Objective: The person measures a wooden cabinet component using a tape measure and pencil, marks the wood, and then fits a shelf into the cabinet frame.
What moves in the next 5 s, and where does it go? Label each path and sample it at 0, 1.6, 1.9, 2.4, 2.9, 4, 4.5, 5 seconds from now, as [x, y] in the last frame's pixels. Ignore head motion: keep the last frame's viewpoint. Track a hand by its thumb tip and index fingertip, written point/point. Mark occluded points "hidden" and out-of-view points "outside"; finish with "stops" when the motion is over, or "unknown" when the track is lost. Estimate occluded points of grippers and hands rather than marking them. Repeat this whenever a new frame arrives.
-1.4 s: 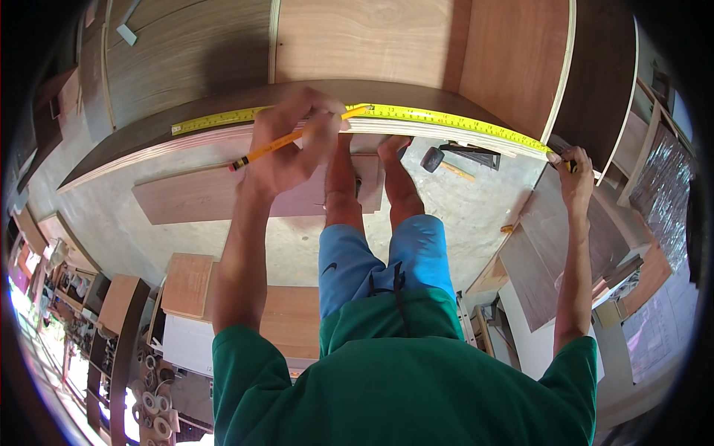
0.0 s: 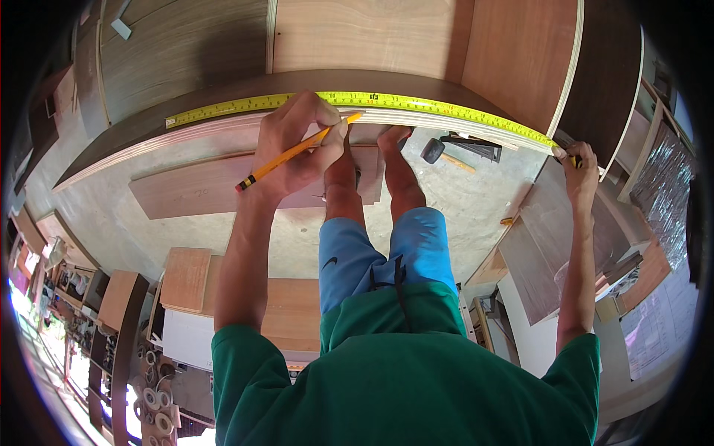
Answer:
yellow-orange pencil: [299, 149] [444, 158] [451, 158] [530, 189] [391, 182] [209, 83] [112, 138] [175, 125]
left hand: [337, 132]/[324, 126] [485, 130]/[450, 150] [483, 119]/[488, 104] [536, 189]/[542, 171] [402, 162]/[391, 150] [228, 72]/[238, 70] [109, 132]/[116, 129] [177, 161]/[151, 130]
right hand: [557, 150]/[571, 154] [562, 154]/[577, 160] [561, 155]/[574, 155] [562, 155]/[575, 154] [561, 151]/[576, 157] [573, 164]/[585, 168] [570, 158]/[579, 160] [567, 153]/[575, 157]

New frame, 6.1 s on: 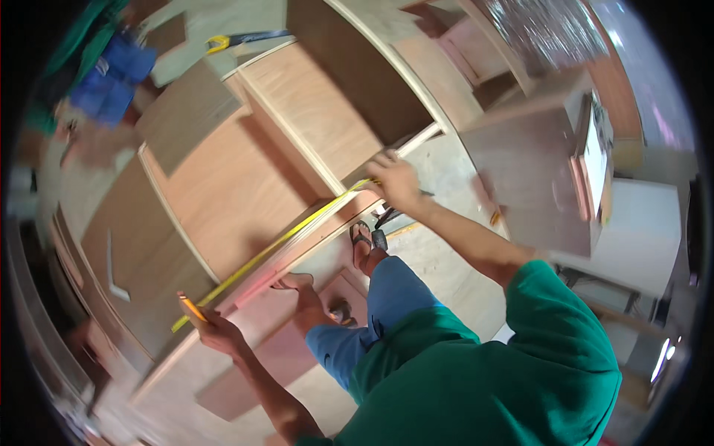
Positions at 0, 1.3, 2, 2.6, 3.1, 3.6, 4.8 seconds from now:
yellow and black tape measure: [379, 178] [414, 205] [387, 189] [387, 189] [387, 189] [387, 189] hidden
yellow-orange pencil: [194, 310] [359, 167] [327, 181] [391, 178] [335, 333] hidden [343, 218]
black triangular speed square: [390, 214] [390, 214] [421, 197] [462, 222] [331, 322] [270, 376] [236, 294]
left hand: [205, 308]/[182, 301] [359, 163]/[359, 151] [328, 167]/[321, 177] [379, 182]/[380, 168] [343, 331]/[334, 312] [273, 387]/[265, 376] [218, 309]/[215, 295]
right hand: [365, 189]/[371, 175] [397, 205]/[406, 189] [414, 188]/[419, 195] [477, 214]/[477, 217] [365, 292]/[361, 299] [258, 373]/[266, 377] [358, 211]/[356, 216]

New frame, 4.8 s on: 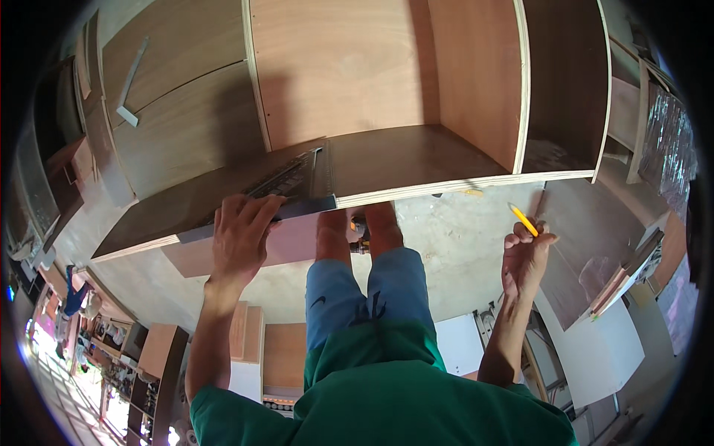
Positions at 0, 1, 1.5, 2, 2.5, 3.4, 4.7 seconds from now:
yellow-orange pencil: [527, 222] [459, 202] [457, 203] [448, 205] [448, 205] [439, 202] [397, 150]
left hand: [272, 222]/[278, 202] [270, 217]/[275, 199] [272, 216]/[276, 199] [273, 217]/[276, 199] [273, 217]/[274, 200] [273, 216]/[275, 198] [277, 209]/[276, 187]
right hand: [554, 238]/[540, 231] [479, 207]/[494, 207] [476, 210]/[492, 210] [471, 210]/[488, 208] [470, 209]/[487, 206] [459, 205]/[479, 205] [412, 141]/[432, 133]

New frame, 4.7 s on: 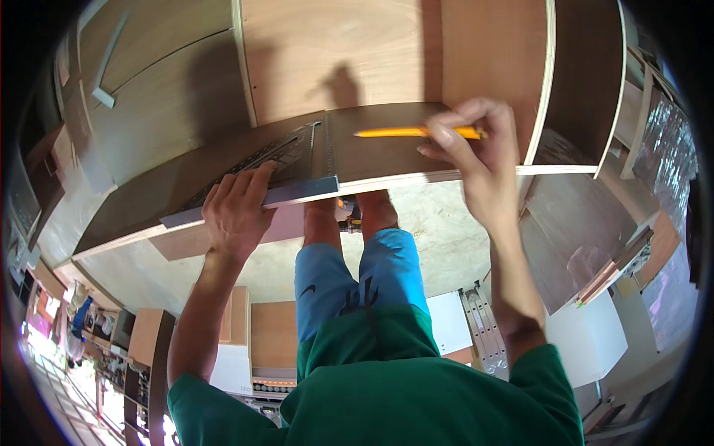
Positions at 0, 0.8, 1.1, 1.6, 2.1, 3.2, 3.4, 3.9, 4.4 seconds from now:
yellow-orange pencil: [418, 133] [344, 95] [345, 94] [343, 97] [345, 107] [424, 317] [424, 312] [452, 274] [460, 272]
black triangular speed square: [284, 167] [293, 158] [293, 160] [287, 162] [283, 165] [251, 178] [132, 220] [211, 416] [267, 244]
left hand: [267, 195]/[268, 171] [276, 188]/[269, 170] [282, 189]/[267, 172] [277, 191]/[264, 176] [269, 200]/[264, 183] [227, 206]/[215, 185] [117, 254]/[101, 230] [192, 433]/[174, 421] [269, 251]/[259, 238]
right hand: [438, 125]/[461, 117] [350, 82]/[351, 78] [345, 84]/[353, 80] [340, 85]/[351, 81] [342, 87]/[358, 83] [437, 305]/[446, 304] [438, 306]/[450, 303] [471, 265]/[483, 258] [474, 264]/[483, 254]

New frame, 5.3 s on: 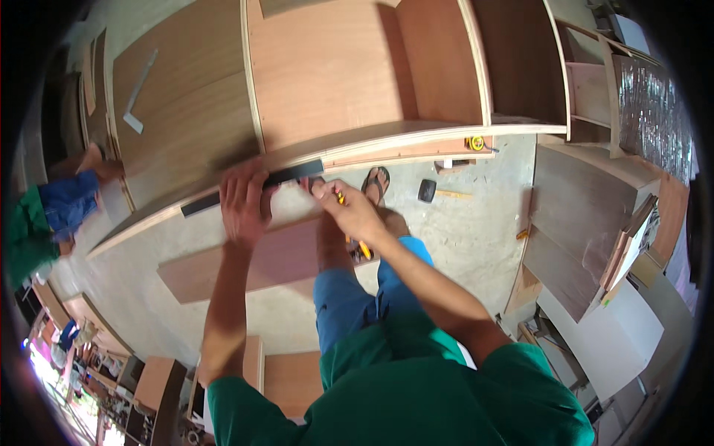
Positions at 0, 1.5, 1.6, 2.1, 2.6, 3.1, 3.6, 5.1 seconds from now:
yellow-orange pencil: [354, 226] [328, 215] [328, 215] [329, 215] [334, 224] [361, 189] [347, 173] [418, 244]
left hand: [271, 187]/[263, 174] [261, 187]/[270, 161] [259, 188]/[268, 161] [270, 187]/[274, 158] [271, 183]/[269, 169] [272, 184]/[269, 171] [283, 179]/[275, 166] [263, 187]/[271, 162]
right hand: [318, 194]/[321, 194] [304, 173]/[307, 188] [305, 174]/[303, 187] [304, 174]/[307, 189] [316, 180]/[303, 193] [379, 188]/[362, 193] [353, 184]/[350, 174] [441, 268]/[430, 255]

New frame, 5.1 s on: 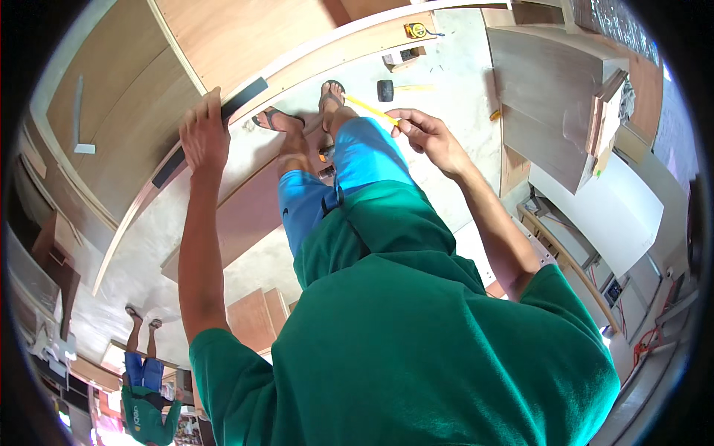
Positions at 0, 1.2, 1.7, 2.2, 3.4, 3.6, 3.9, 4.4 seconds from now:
black triangular speed square: [226, 111] [264, 261] [333, 226] [372, 239] [260, 202] [265, 202] [271, 199] [271, 199]
left hand: [217, 121]/[215, 96] [262, 273]/[268, 274] [331, 246]/[334, 245] [367, 252]/[368, 251] [275, 213]/[275, 211] [281, 209]/[282, 206] [288, 203]/[293, 202] [330, 165]/[330, 176]

